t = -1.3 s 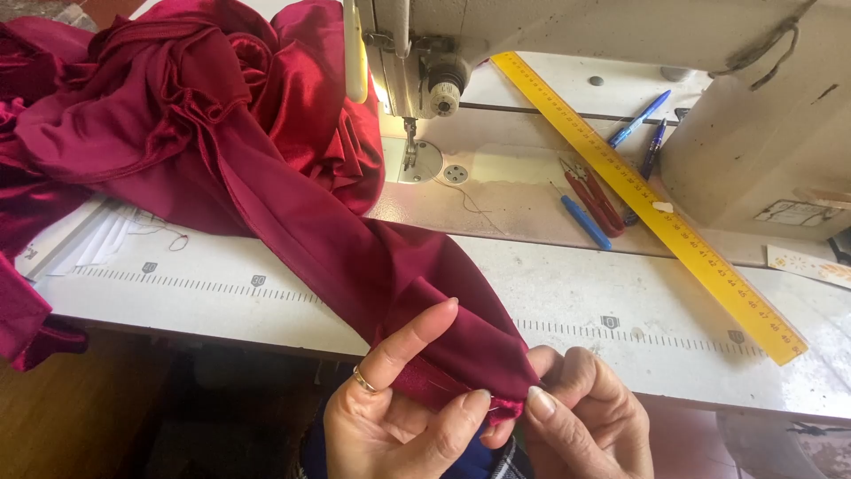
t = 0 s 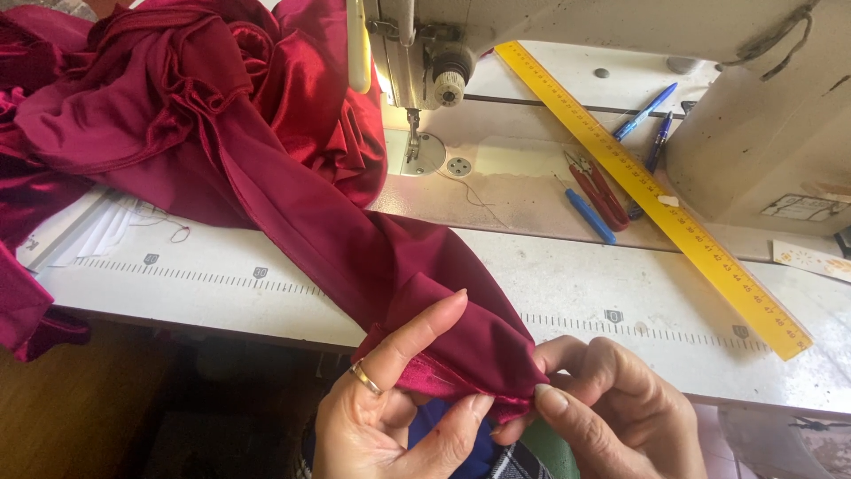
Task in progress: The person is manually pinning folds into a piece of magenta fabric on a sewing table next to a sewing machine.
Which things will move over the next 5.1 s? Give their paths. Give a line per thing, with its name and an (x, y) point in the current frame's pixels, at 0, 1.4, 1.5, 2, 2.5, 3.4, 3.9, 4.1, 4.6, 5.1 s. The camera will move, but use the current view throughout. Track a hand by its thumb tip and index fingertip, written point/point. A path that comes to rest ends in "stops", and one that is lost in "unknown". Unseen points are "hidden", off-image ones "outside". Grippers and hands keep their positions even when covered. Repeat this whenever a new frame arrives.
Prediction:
magenta satin garment: (266, 184) (265, 178) (266, 177) (266, 178) (267, 176) (267, 176) (246, 179) (235, 179) (202, 156) (217, 148)
threaded sewing needle: (516, 400) (518, 405) (518, 405) (510, 403) (515, 410) (503, 396) (515, 411) (515, 422) (504, 282) hidden
left hand: (495, 397)/(465, 302) (500, 409)/(472, 306) (501, 409)/(473, 307) (505, 406)/(479, 307) (504, 411)/(484, 310) (506, 402)/(478, 319) (476, 397)/(471, 303) (480, 412)/(477, 305) (513, 327)/(536, 175) (487, 324)/(530, 153)
right hand: (540, 404)/(565, 426) (538, 408)/(561, 429) (538, 410)/(561, 428) (527, 411)/(557, 431) (530, 411)/(566, 435) (524, 404)/(548, 423) (532, 433)/(516, 422) (523, 440)/(533, 414) (544, 304)/(534, 288) (506, 296)/(511, 286)

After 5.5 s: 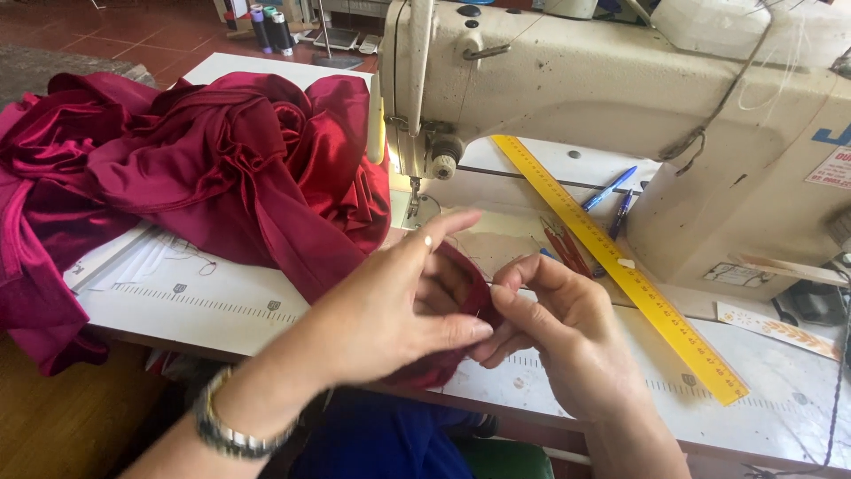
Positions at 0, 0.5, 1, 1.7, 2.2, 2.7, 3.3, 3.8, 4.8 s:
magenta satin garment: (273, 202) (274, 203) (282, 203) (283, 203) (287, 203) (281, 207) (285, 215) (288, 213) (283, 204)
left hand: (489, 340)/(485, 213) (475, 301)/(472, 230) (465, 363)/(463, 338) (461, 382)/(447, 362) (463, 341)/(442, 368) (446, 343)/(405, 381) (441, 339)/(404, 376) (438, 339)/(391, 371) (482, 370)/(459, 386)
right hand: (497, 290)/(502, 302) (498, 295)/(501, 300) (517, 285)/(519, 294) (517, 288)/(522, 297) (514, 318)/(517, 323) (684, 256)/(690, 263) (826, 273)/(832, 286) unknown

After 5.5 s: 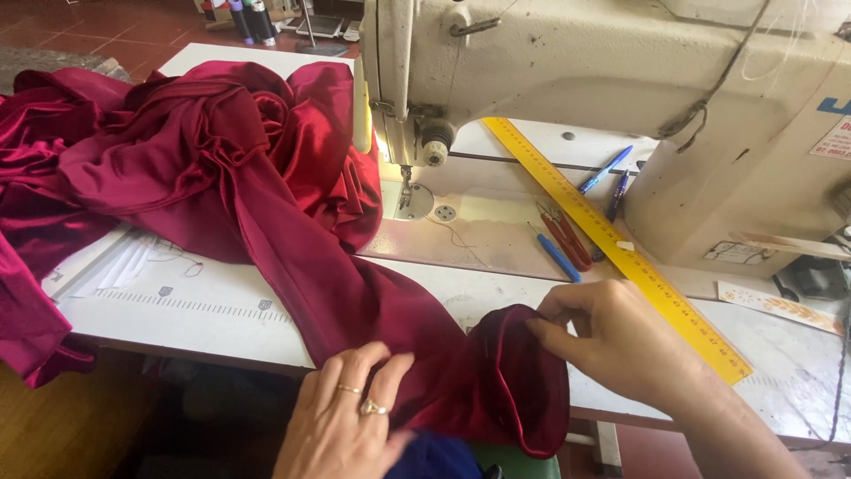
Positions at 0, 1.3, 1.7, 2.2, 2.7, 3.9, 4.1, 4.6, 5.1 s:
magenta satin garment: (266, 197) (254, 200) (252, 201) (246, 200) (246, 203) (254, 200) stops
left hand: (413, 426)/(409, 354) (382, 315)/(402, 251) (376, 316)/(398, 272) (331, 324)/(326, 297) (408, 351)/(399, 289) (428, 315)/(396, 266) (426, 303)/(385, 262) (423, 305)/(381, 263) (431, 323)/(383, 269)
right hand: (533, 325)/(553, 348) (469, 321)/(471, 331) (433, 333)/(448, 332) (461, 348)/(456, 301) (479, 361)/(466, 299) (692, 349)/(673, 291) (762, 363)/(761, 347) unknown

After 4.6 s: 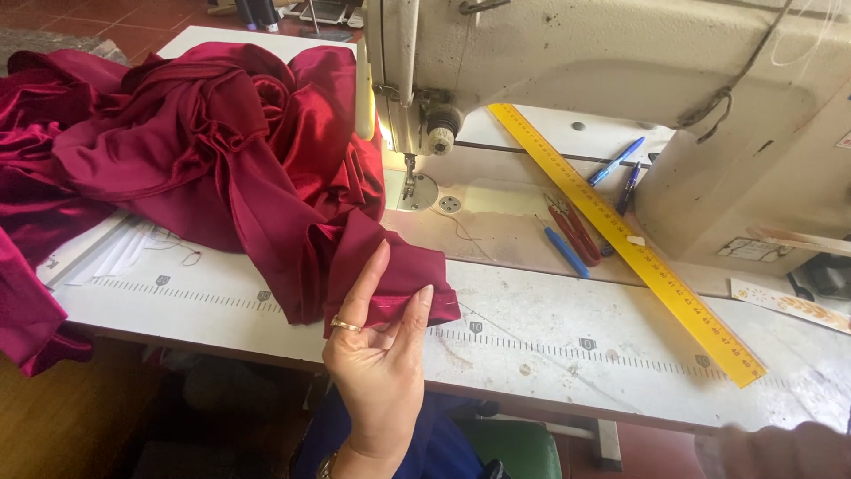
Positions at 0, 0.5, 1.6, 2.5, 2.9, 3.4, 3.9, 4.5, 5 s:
magenta satin garment: (258, 181) (252, 183) (242, 196) (244, 189) (244, 189) (246, 187) stops
threaded sewing needle: hidden (483, 469) (447, 356) (462, 359) (462, 357) (463, 350) (465, 347) (470, 348) (472, 351)
left hand: (425, 298)/(382, 254) (434, 317)/(384, 261) (402, 354)/(351, 274) (425, 360)/(354, 255) (423, 356)/(356, 258) (425, 348)/(365, 253) (437, 347)/(383, 244) (441, 346)/(393, 242) (443, 348)/(397, 244)

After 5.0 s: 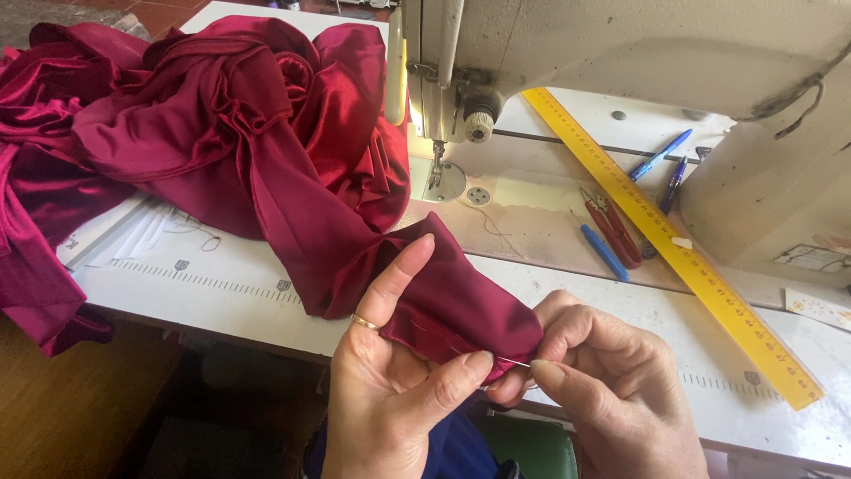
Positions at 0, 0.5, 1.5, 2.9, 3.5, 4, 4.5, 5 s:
threaded sewing needle: (515, 362) (513, 364) (516, 376) (519, 383) (517, 382) (514, 381) (514, 375) (507, 373)
left hand: (484, 358)/(432, 238) (489, 361)/(430, 237) (496, 383)/(447, 249) (500, 384)/(451, 255) (502, 387)/(452, 256) (499, 382)/(446, 264) (506, 380)/(444, 265) (502, 376)/(443, 262)
right hand: (533, 366)/(540, 384) (530, 368)/(541, 383) (531, 378)/(550, 383) (539, 386)/(554, 392) (540, 388)/(548, 394) (533, 384)/(540, 392) (532, 380)/(534, 383) (526, 380)/(531, 384)

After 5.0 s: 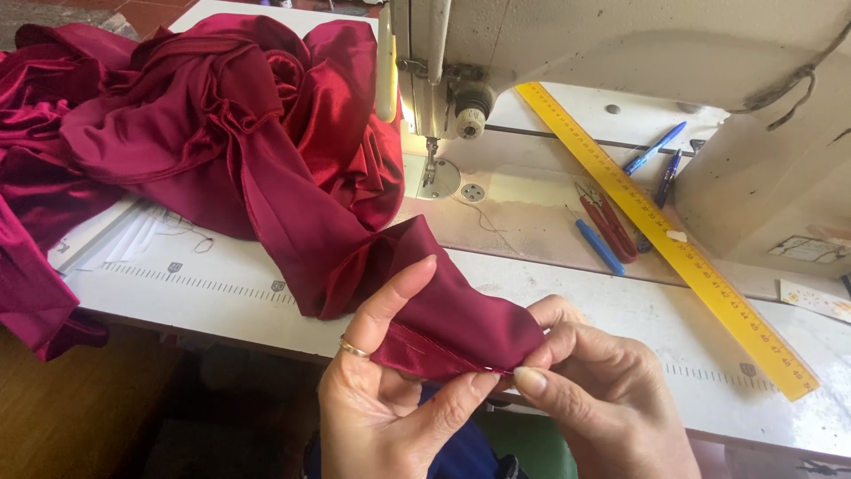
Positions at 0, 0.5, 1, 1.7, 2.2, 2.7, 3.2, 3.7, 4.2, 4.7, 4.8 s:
left hand: (496, 376)/(435, 262) (492, 369)/(425, 267) (470, 356)/(429, 265) (473, 362)/(426, 276) (481, 369)/(437, 270) (482, 370)/(439, 270) (481, 371)/(437, 272) (479, 368)/(434, 272) (481, 371)/(438, 272) stops
right hand: (521, 379)/(526, 382) (519, 370)/(544, 384) (529, 372)/(548, 396) (527, 380)/(547, 409) (531, 373)/(550, 397) stops

